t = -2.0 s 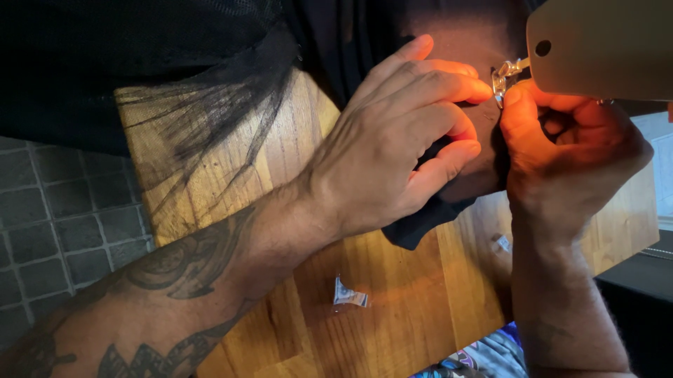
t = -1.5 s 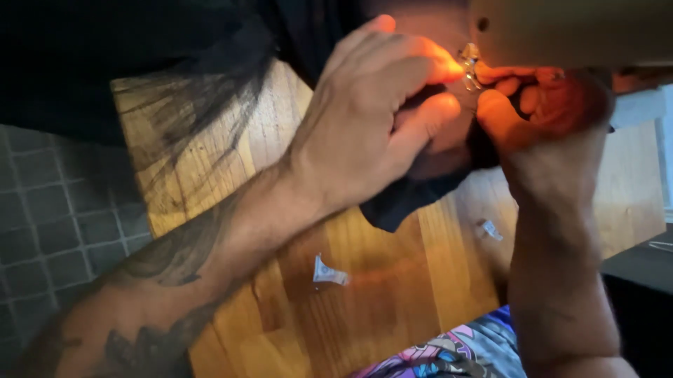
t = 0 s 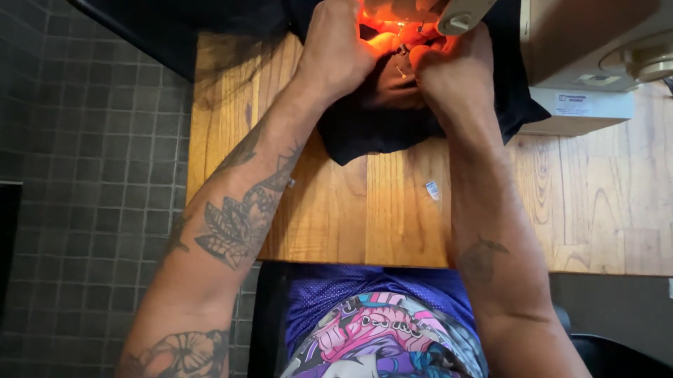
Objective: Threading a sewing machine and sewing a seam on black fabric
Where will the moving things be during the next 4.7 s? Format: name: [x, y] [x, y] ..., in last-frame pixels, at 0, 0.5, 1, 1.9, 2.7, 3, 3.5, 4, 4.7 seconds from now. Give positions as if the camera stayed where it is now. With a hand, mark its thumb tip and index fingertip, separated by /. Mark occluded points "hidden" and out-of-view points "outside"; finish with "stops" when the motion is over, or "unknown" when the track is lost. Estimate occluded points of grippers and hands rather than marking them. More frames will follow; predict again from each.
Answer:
left hand: [395, 32]/[389, 31] [385, 30]/[374, 26] [394, 35]/[387, 31] [384, 29]/[368, 27] [389, 24]/[356, 43] [394, 30]/[385, 25] [394, 42]/[393, 37] [364, 31]/[359, 43] [333, 46]/[336, 54]
right hand: [427, 53]/[418, 17] [429, 52]/[415, 34] [434, 53]/[413, 31] [434, 57]/[413, 43] [432, 57]/[414, 37] [428, 53]/[416, 41] [428, 39]/[424, 42] [441, 52]/[418, 32] [451, 50]/[451, 46]

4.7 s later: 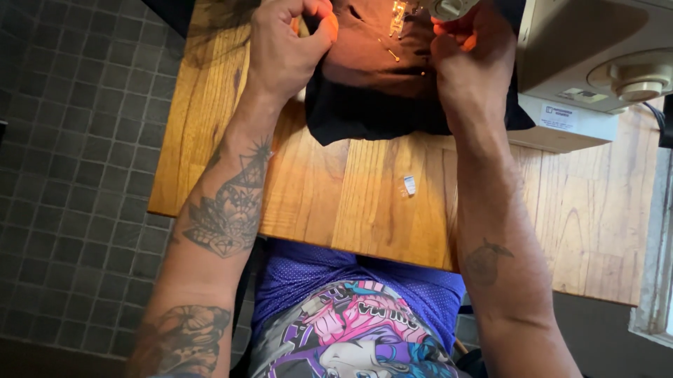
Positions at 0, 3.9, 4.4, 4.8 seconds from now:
left hand: [328, 17]/[330, 26] [385, 35]/[377, 41] [376, 36]/[370, 42] [382, 29]/[373, 34]

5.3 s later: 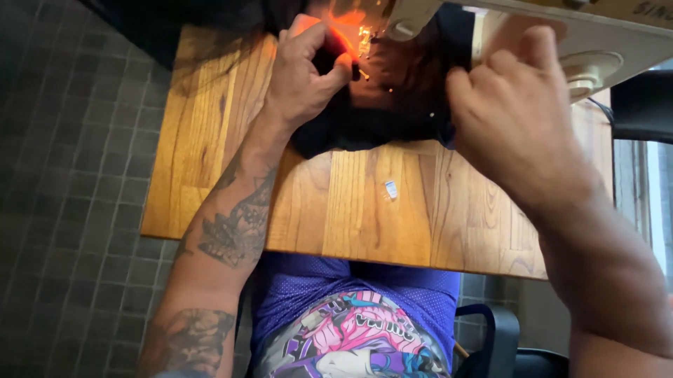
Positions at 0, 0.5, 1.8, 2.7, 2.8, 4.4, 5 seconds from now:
left hand: [348, 59]/[340, 63] [349, 60]/[339, 64] [344, 63]/[331, 61] [259, 92]/[261, 97] [261, 79]/[257, 86] [271, 73]/[273, 79] [274, 81]/[276, 84]
right hand: [475, 99]/[475, 104] [410, 108]/[450, 63] [399, 51]/[391, 48] [430, 34]/[427, 40] [431, 44]/[423, 39] unknown

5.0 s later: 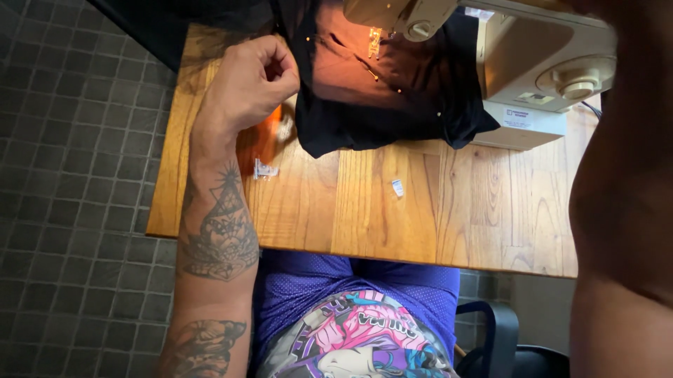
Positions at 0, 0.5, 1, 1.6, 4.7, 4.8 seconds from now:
left hand: [287, 80]/[289, 83] [297, 104]/[294, 110] [293, 130]/[294, 135] [226, 22]/[225, 27] [325, 60]/[324, 54] [327, 60]/[326, 52]

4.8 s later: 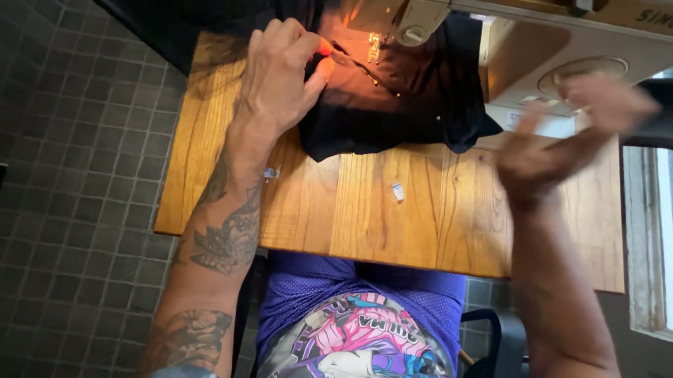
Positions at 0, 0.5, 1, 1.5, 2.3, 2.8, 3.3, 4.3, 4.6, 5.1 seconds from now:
black fabric: [386, 90] [375, 90] [379, 89] [378, 92] [367, 86] stops
left hand: [328, 62]/[326, 54] [333, 58]/[328, 39] [330, 56]/[333, 32] [334, 58]/[340, 39] [323, 39]/[321, 29] [348, 76]/[349, 56] [347, 83]/[356, 50] [346, 82]/[356, 48] [344, 81]/[362, 46] [340, 84]/[358, 49]
right hand: [546, 100]/[570, 89] [397, 95]/[399, 79] [416, 43]/[419, 42] [423, 45]/[423, 31] [380, 100]/[373, 78] [382, 111]/[382, 78] [379, 119]/[385, 81] [376, 117]/[381, 81] [376, 115]/[381, 81] [376, 117]/[384, 98]

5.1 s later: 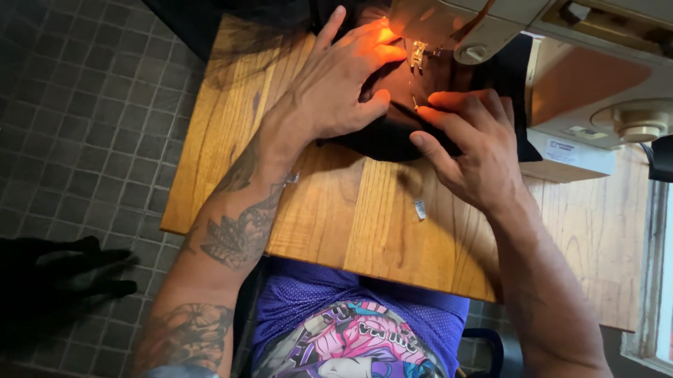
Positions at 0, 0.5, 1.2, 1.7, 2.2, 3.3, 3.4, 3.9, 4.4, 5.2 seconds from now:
black fabric: [405, 99] [409, 98] [425, 100] [431, 99] [432, 103] [424, 106] [422, 105] [427, 101] [421, 117] [414, 127]
small white paper tag: [420, 210] [420, 210] [420, 210] [420, 210] [420, 210] [420, 210] [420, 210] [420, 210] [396, 232] [310, 238]
left hand: [380, 93]/[404, 57] [381, 60]/[392, 35] [395, 95]/[406, 3] [398, 107]/[402, 38] [397, 108]/[393, 15] [383, 74]/[385, 16] [382, 67]/[399, 16] [340, 50]/[333, 74] [315, 22]/[311, 47] [397, 66]/[423, 44]
right hand: [415, 133]/[425, 114] [420, 128]/[429, 103] [446, 124]/[452, 132] [488, 136]/[485, 131] [474, 122]/[480, 105] [455, 114]/[464, 85] [457, 115]/[467, 84] [438, 187]/[471, 182] [414, 219]/[428, 234] [460, 102]/[488, 117]

